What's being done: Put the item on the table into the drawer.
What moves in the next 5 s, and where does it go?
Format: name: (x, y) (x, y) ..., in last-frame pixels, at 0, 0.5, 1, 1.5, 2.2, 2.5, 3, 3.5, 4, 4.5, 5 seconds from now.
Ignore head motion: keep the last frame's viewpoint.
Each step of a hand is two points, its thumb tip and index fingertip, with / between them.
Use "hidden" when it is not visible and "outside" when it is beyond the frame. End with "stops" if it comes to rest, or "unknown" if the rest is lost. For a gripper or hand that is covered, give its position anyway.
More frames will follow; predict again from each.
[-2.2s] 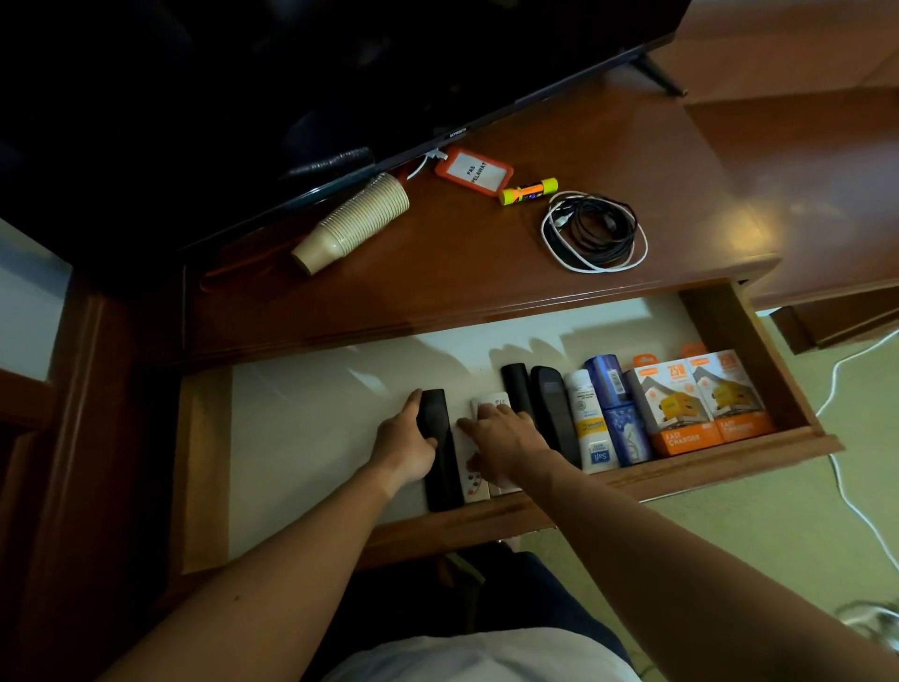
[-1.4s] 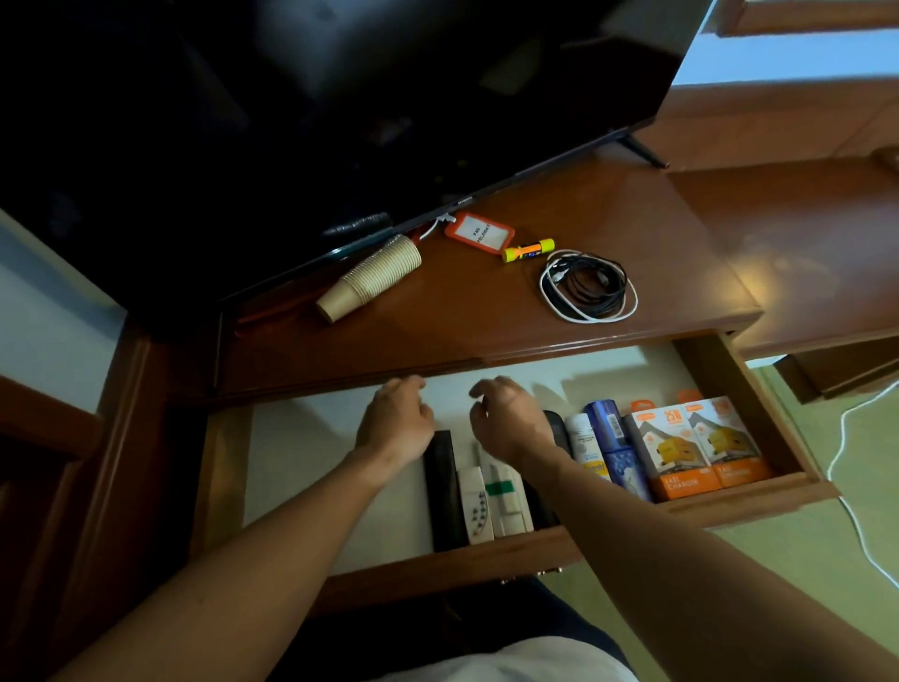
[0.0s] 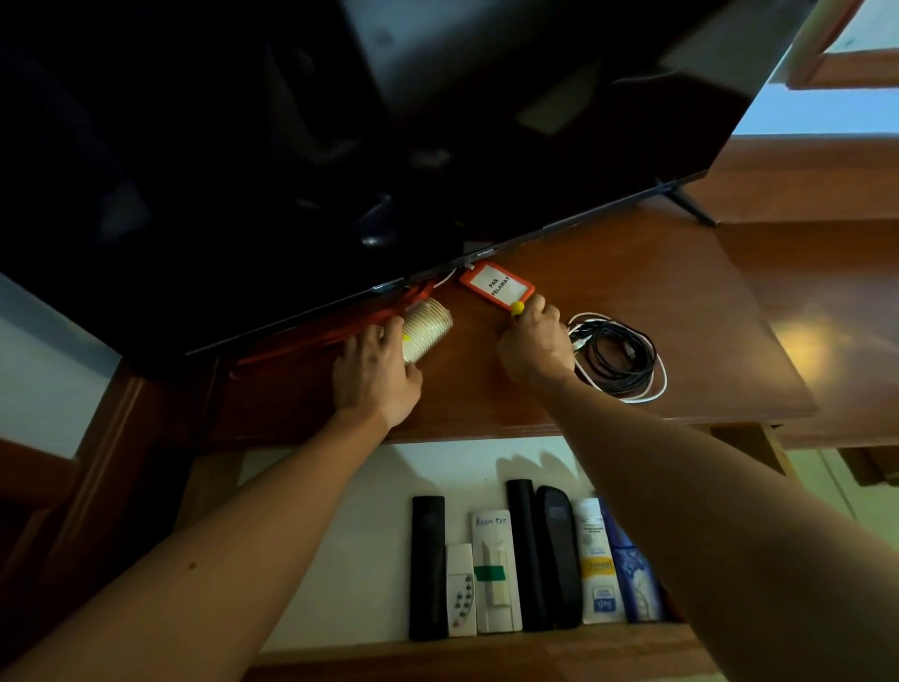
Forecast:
stack of paper cups: (412, 337) (374, 404) (338, 512) (349, 551) (377, 561) (376, 562) (379, 581) stops
yellow glue stick: (518, 311) (433, 392) (389, 524) (394, 558) (400, 605) stops
coiled black and white cables: (615, 357) (615, 357) (615, 357) (615, 357) (615, 357) (615, 357) (615, 357) (601, 356) (586, 360) (570, 366) (614, 423)
left hand: (411, 368)/(393, 319) (377, 443)/(350, 393) (343, 551)/(322, 492) (369, 558)/(338, 499) (391, 577)/(354, 520) (396, 572)/(357, 529) (410, 494)/(411, 451) (483, 385)/(462, 340) (483, 383)/(461, 341) (482, 385)/(461, 345) (545, 396)/(530, 353)
right hand: (517, 331)/(532, 310) (427, 405)/(444, 359) (387, 538)/(401, 484) (385, 578)/(393, 542) (409, 588)/(402, 560) (404, 582)/(403, 555) (447, 523)/(448, 506) (633, 356)/(639, 348) (593, 348)/(616, 340) (612, 358)/(621, 345) (670, 429)/(668, 421)

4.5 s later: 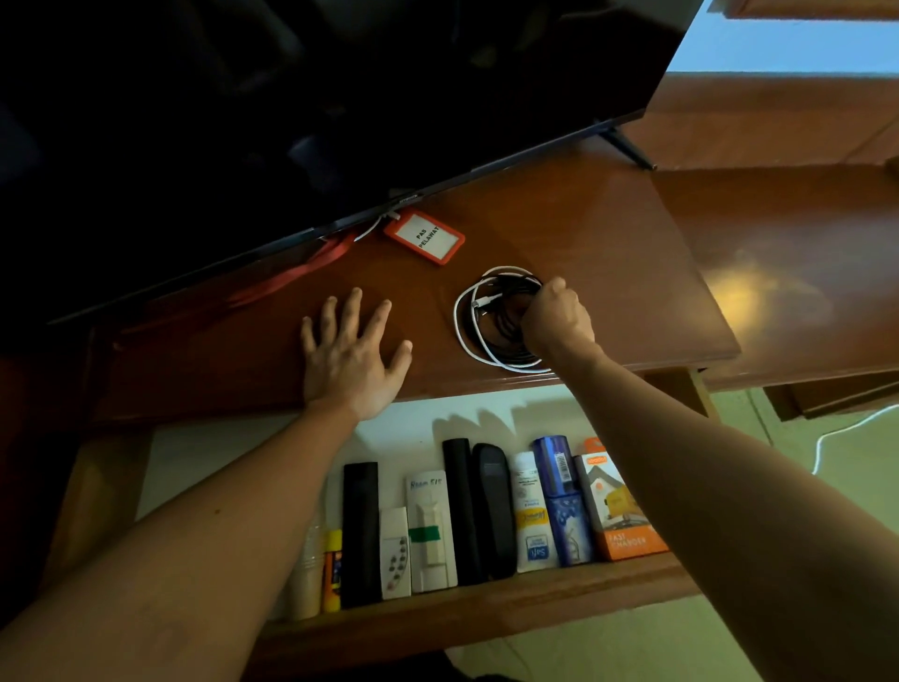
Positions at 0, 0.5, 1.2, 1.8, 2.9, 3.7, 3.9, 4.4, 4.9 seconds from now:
coiled black and white cables: (504, 319) (549, 377) (609, 409) (607, 401) (623, 406) stops
red badge holder with lanyard: (426, 236) (426, 236) (426, 236) (426, 236) (426, 236) (423, 233) (425, 238) (437, 295) (435, 363)
left hand: (406, 343)/(384, 301) (474, 352)/(458, 307) (548, 344)/(534, 300) (545, 347)/(531, 304) (516, 363)/(507, 317) (374, 343)/(349, 299) (376, 343)/(350, 298) (379, 344)/(351, 297) (384, 357)/(384, 293)
right hand: (543, 308)/(552, 294) (598, 377)/(597, 369) (648, 409)/(654, 399) (631, 404)/(643, 399) (537, 425)/(540, 421) (404, 277)/(419, 242) (407, 281)/(421, 253) (427, 315)/(457, 281) (446, 373)/(427, 353)

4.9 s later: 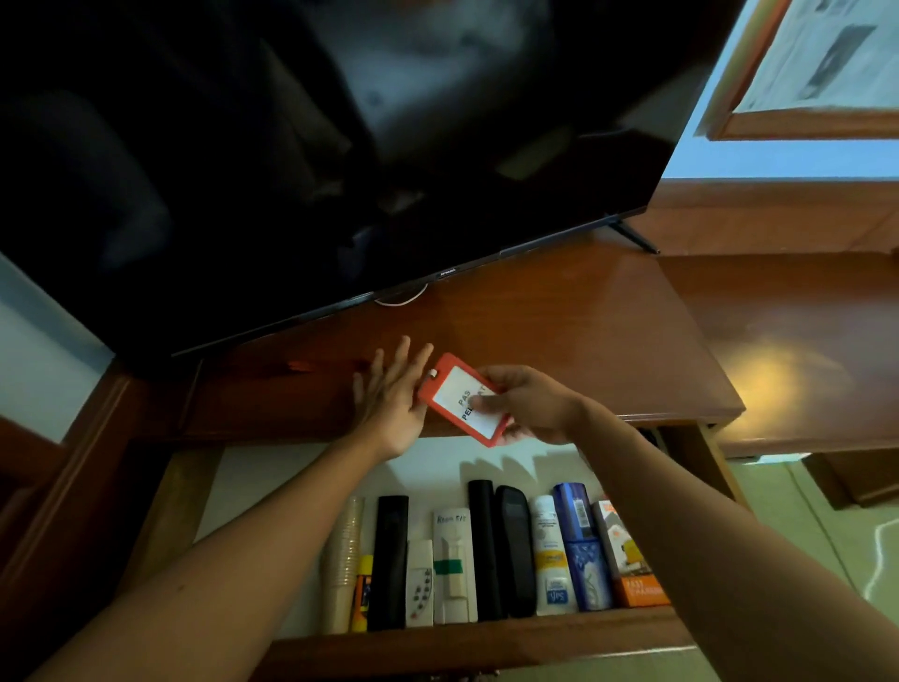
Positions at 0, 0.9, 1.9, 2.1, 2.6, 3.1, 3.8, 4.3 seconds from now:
red badge holder with lanyard: (465, 399) (483, 400) (487, 401) (492, 372) (480, 421) (479, 435) (499, 442) (469, 485)
left hand: (423, 392)/(426, 341) (454, 375)/(459, 389) (452, 384)/(462, 387) (470, 405)/(469, 426) (467, 419)/(465, 412) (463, 419)/(455, 406) (461, 442)/(476, 426) (407, 402)/(384, 356)
right hand: (473, 403)/(459, 387) (493, 391)/(476, 384) (495, 395)/(476, 389) (506, 367)/(507, 359) (491, 407)/(490, 397) (476, 432)/(476, 425) (490, 419)/(491, 430) (460, 461)/(462, 457)

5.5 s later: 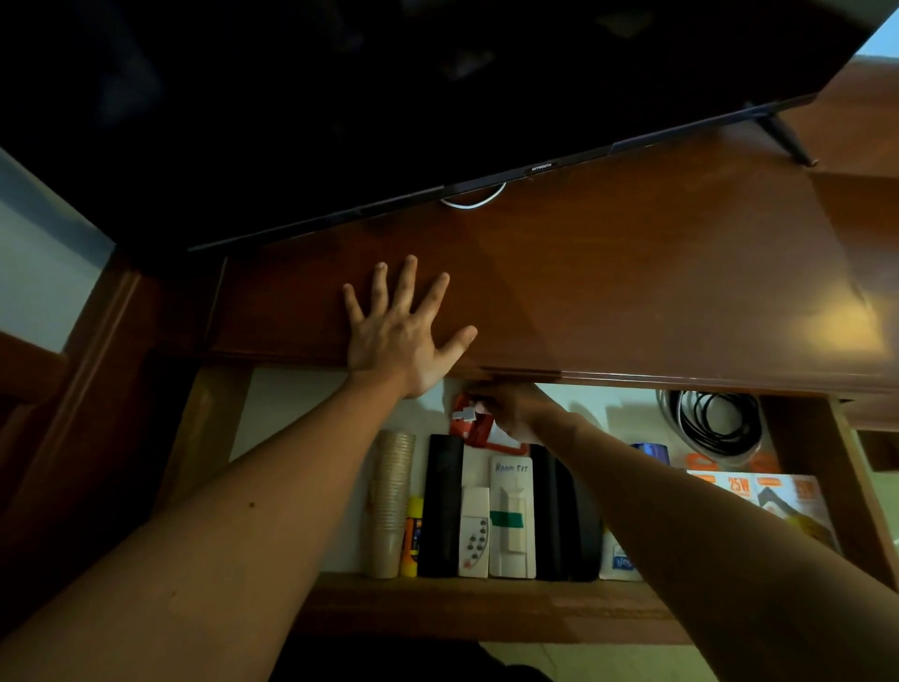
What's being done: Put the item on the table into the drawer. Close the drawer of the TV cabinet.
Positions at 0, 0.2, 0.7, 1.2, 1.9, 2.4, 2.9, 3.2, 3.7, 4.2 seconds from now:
red badge holder with lanyard: (489, 425) (489, 421) (488, 423) (490, 427) (512, 472) (512, 472) (512, 472) (512, 472) (512, 472) hidden
wooden drawer: (513, 492) (513, 492) (513, 492) (513, 492) (513, 492) (513, 492) (500, 496) (502, 488) (506, 430) (504, 381)
left hand: (471, 326)/(442, 270) (471, 326)/(442, 270) (472, 326)/(442, 270) (472, 328)/(441, 272) (460, 536)/(452, 464) (460, 657)/(435, 551) (442, 656)/(424, 557) (436, 636)/(422, 552) (439, 523)/(418, 451) (452, 424)/(426, 347)
right hand: (480, 401)/(476, 401) (475, 413)/(463, 396) (480, 397)/(480, 379) (495, 411)/(488, 382) (552, 522)/(556, 463) (620, 637)/(615, 561) (637, 664)/(638, 569) (628, 649)/(639, 567) (621, 552)/(634, 473) (592, 441)/(638, 355)

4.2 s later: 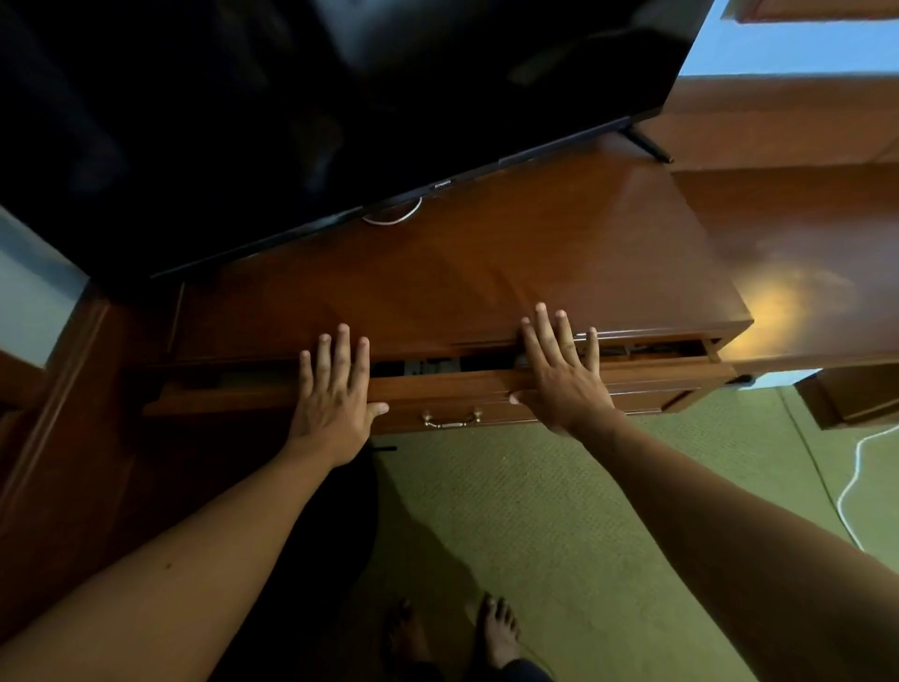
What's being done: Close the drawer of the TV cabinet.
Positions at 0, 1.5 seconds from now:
left hand: (388, 399)/(357, 335) (383, 366)/(361, 306)
right hand: (507, 397)/(531, 320) (501, 354)/(523, 290)

